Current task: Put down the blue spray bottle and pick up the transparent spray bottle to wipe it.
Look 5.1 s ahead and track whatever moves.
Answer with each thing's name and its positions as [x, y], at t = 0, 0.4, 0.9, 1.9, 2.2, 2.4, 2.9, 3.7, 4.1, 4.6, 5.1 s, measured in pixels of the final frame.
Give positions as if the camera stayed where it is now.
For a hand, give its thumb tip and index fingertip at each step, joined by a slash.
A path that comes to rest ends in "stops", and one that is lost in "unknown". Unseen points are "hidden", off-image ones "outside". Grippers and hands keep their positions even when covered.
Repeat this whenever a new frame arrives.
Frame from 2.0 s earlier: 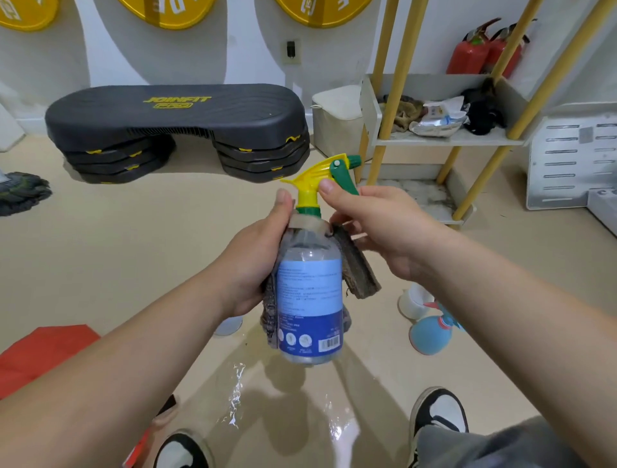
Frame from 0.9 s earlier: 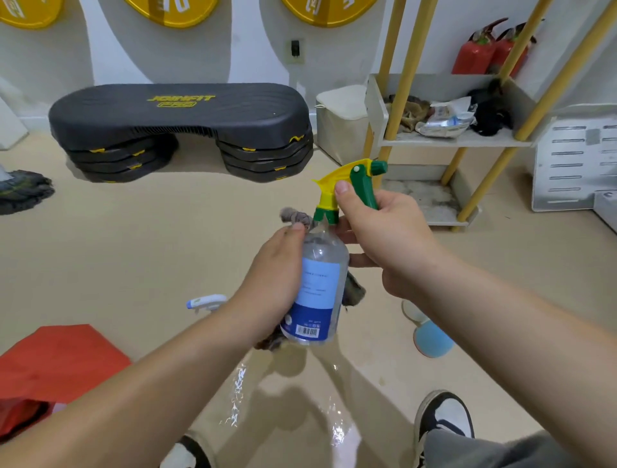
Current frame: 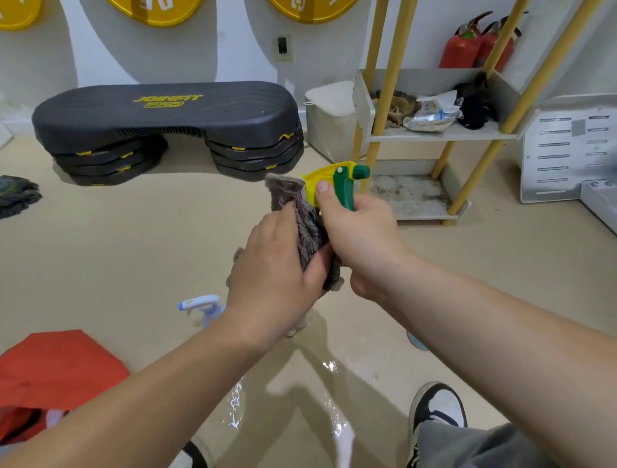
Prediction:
transparent spray bottle with yellow-green trigger: [316, 236] [324, 227] [304, 237] [309, 235] [304, 234] [296, 237] [303, 248] [318, 283] [308, 270] [300, 276] [314, 253]
gray striped cloth: [307, 230] [297, 276] [292, 274] [301, 298] [222, 251] [283, 276] [293, 270] [284, 299] [271, 280] [295, 260] [314, 248]
left hand: [326, 245]/[306, 214] [270, 242]/[291, 247] [284, 211]/[302, 226] [264, 259]/[283, 267] [303, 221]/[297, 231] [290, 205]/[304, 227] [275, 211]/[289, 236] [292, 213]/[315, 230] [286, 211]/[320, 232] [292, 211]/[312, 230] [323, 238]/[316, 243]
right hand: [319, 180]/[321, 213] [362, 168]/[349, 190] [316, 172]/[317, 214] [339, 170]/[328, 195] [314, 184]/[310, 219] [312, 176]/[307, 207] [303, 185]/[306, 217] [295, 199]/[305, 221] [302, 185]/[309, 204] [304, 181]/[326, 197] [306, 181]/[327, 197]

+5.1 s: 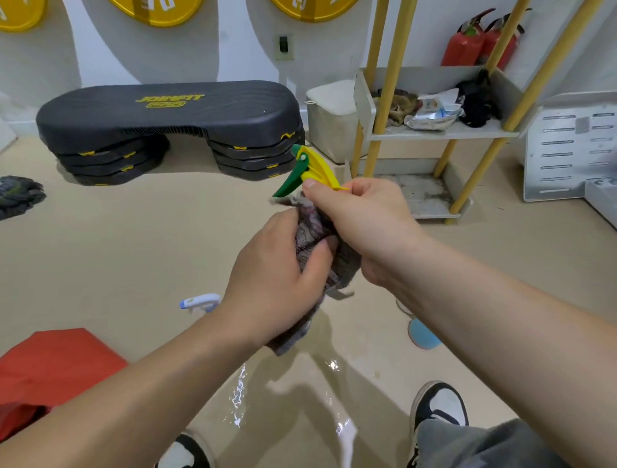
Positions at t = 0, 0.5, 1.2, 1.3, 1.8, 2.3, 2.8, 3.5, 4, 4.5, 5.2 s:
transparent spray bottle with yellow-green trigger: [313, 251] [307, 251] [313, 256] [306, 257] [335, 255] [307, 273] [324, 263] [317, 266] [340, 270] [327, 260] [335, 276]
gray striped cloth: [313, 246] [268, 278] [281, 277] [290, 277] [272, 282] [279, 227] [263, 239] [285, 223] [318, 246] [291, 328] [305, 377]
left hand: [322, 236]/[315, 241] [256, 211]/[276, 225] [295, 198]/[304, 230] [297, 205]/[304, 239] [252, 204]/[275, 229] [291, 233]/[316, 239] [303, 239]/[313, 250] [293, 224]/[313, 244] [323, 271]/[335, 255] [285, 259]/[306, 257] [300, 311]/[318, 308]
right hand: [305, 179]/[326, 195] [319, 175]/[320, 196] [321, 185]/[325, 206] [319, 198]/[318, 213] [322, 203]/[339, 227] [327, 180]/[321, 210] [322, 177]/[317, 204] [334, 177]/[324, 204] [338, 184]/[331, 205] [365, 174]/[350, 195] [387, 200]/[376, 217]

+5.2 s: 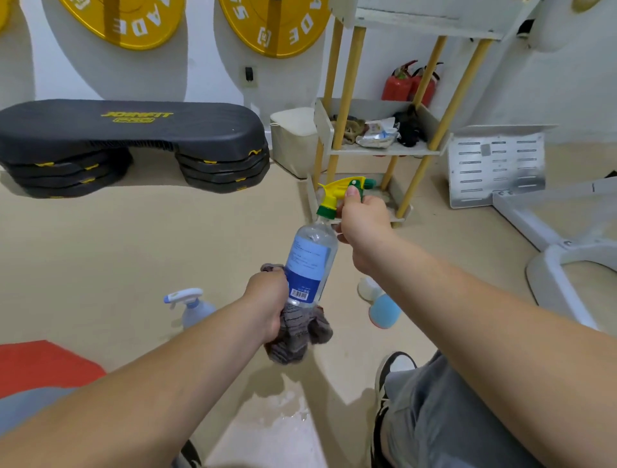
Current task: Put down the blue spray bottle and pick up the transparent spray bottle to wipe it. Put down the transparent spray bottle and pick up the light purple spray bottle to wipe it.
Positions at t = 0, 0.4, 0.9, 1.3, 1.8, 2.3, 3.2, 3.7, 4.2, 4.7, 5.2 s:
transparent spray bottle with yellow-green trigger: [312, 251] [353, 290] [358, 299] [352, 283] [344, 291] stops
gray striped cloth: [294, 330] [316, 319] [319, 319] [331, 305] [310, 326] [218, 324] [146, 342] [207, 318] [207, 266] [240, 248] [267, 224]
light purple spray bottle: [195, 311] [195, 311] [195, 311] [195, 311] [195, 311] [195, 311] [209, 319] [253, 298] [285, 237] [281, 254] [300, 265]
left hand: [287, 278]/[301, 276] [318, 265]/[320, 283] [328, 275]/[327, 290] [329, 279]/[335, 285] [321, 301]/[318, 297] [203, 293]/[210, 308] [194, 307]/[194, 312] [240, 263]/[224, 271] [206, 215]/[223, 218] [255, 230]/[250, 218] [254, 168]/[258, 195]
right hand: [350, 186]/[342, 201] [355, 257]/[357, 269] [364, 293]/[365, 286] [354, 287]/[351, 279] [320, 300]/[317, 314] [253, 310]/[256, 321] [253, 327]/[250, 334] [247, 274]/[244, 273] [275, 200]/[271, 208] [284, 224]/[266, 221] [297, 229]/[287, 228]

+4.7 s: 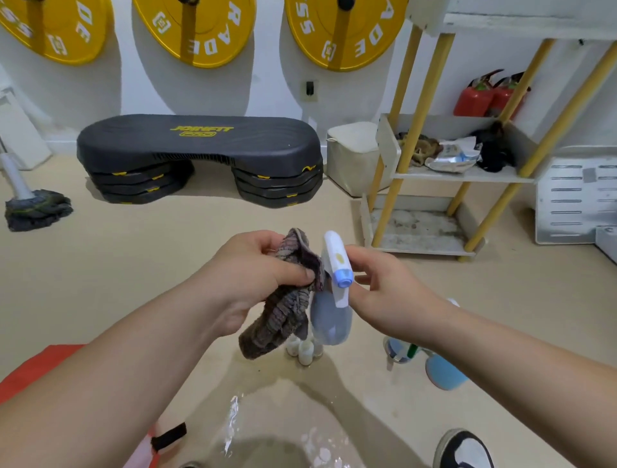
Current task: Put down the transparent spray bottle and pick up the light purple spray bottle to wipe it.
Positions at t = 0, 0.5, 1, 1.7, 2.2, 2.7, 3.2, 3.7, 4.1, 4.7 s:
gray striped cloth: [284, 301] [319, 275] [357, 277] [346, 271] [349, 268] [353, 274] [352, 277] [317, 311] [329, 338] [312, 267]
light purple spray bottle: [332, 304] [352, 319] [377, 344] [380, 359] [389, 355] [394, 351] [386, 348] [375, 335] [355, 330] [353, 310]
left hand: [305, 280]/[299, 263] [310, 207]/[311, 237] [348, 279]/[377, 255] [336, 279]/[357, 270] [332, 280]/[360, 272] [330, 293]/[369, 264] [338, 289]/[363, 269] [323, 245]/[328, 265] [357, 258]/[331, 273] [301, 219]/[313, 243]
right hand: [340, 277]/[318, 272] [354, 280]/[343, 279] [356, 287]/[355, 285] [343, 291]/[354, 301] [344, 291]/[365, 306] [347, 290]/[364, 304] [345, 296]/[367, 305] [353, 291]/[362, 296] [345, 291]/[350, 284] [386, 251]/[362, 249]

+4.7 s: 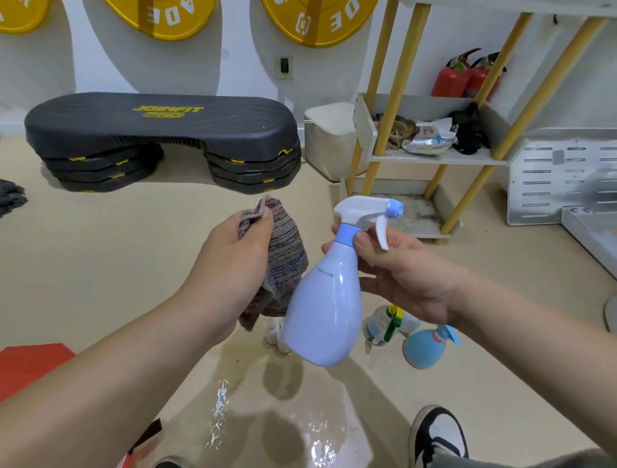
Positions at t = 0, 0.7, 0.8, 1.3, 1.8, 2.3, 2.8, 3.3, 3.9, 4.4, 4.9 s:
gray striped cloth: [280, 259] [312, 236] [330, 250] [309, 257] [314, 259] [277, 229] [280, 274] [312, 252] [277, 313] [303, 251] [319, 256]
light purple spray bottle: [327, 299] [324, 296] [341, 302] [335, 295] [330, 297] [299, 304] [316, 291] [328, 292] [326, 277] [331, 276] [334, 276]
left hand: [265, 207]/[280, 232] [326, 235]/[351, 243] [351, 250]/[351, 226] [324, 249]/[341, 250] [330, 255]/[354, 266] [289, 215]/[301, 235] [288, 232]/[306, 250] [320, 255]/[332, 243] [300, 252]/[317, 269] [315, 257]/[317, 234] [328, 274]/[322, 232]
right hand: [356, 239]/[333, 237] [337, 231]/[324, 243] [340, 235]/[329, 244] [344, 227]/[333, 239] [339, 246]/[347, 244] [319, 232]/[312, 249] [336, 224]/[329, 232] [340, 225]/[328, 232] [358, 213]/[351, 215] [359, 221]/[352, 221] [354, 227]/[350, 227]

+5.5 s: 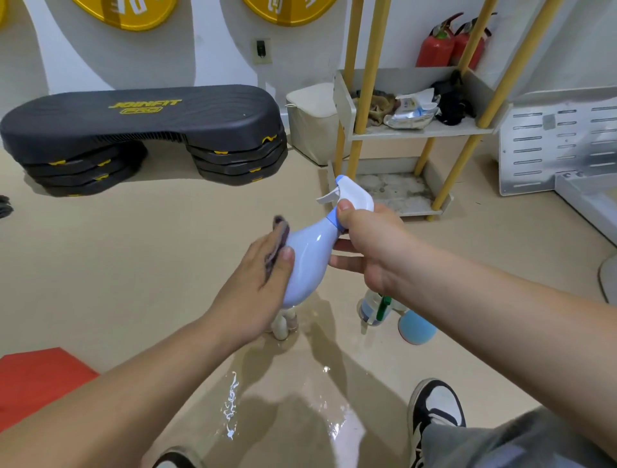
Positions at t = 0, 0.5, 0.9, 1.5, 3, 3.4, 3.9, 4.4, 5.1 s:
gray striped cloth: [276, 246] [306, 242] [294, 245] [305, 306] [281, 274] [299, 260] [305, 257] [275, 291] [288, 253]
light purple spray bottle: [308, 256] [324, 246] [304, 260] [267, 299] [294, 291] [296, 268] [301, 270] [302, 261] [280, 297]
left hand: [292, 247]/[286, 219] [308, 267]/[302, 229] [287, 228]/[301, 240] [274, 218]/[298, 241] [278, 229]/[304, 246] [283, 232]/[295, 234] [289, 237]/[292, 252] [266, 235]/[297, 252] [272, 215]/[297, 231]
right hand: [340, 205]/[337, 208] [338, 206]/[331, 208] [318, 202]/[314, 202] [296, 224]/[291, 238] [293, 210]/[292, 213] [313, 187]/[308, 202] [300, 204]/[298, 213] [327, 184]/[320, 185] [289, 206]/[282, 205]

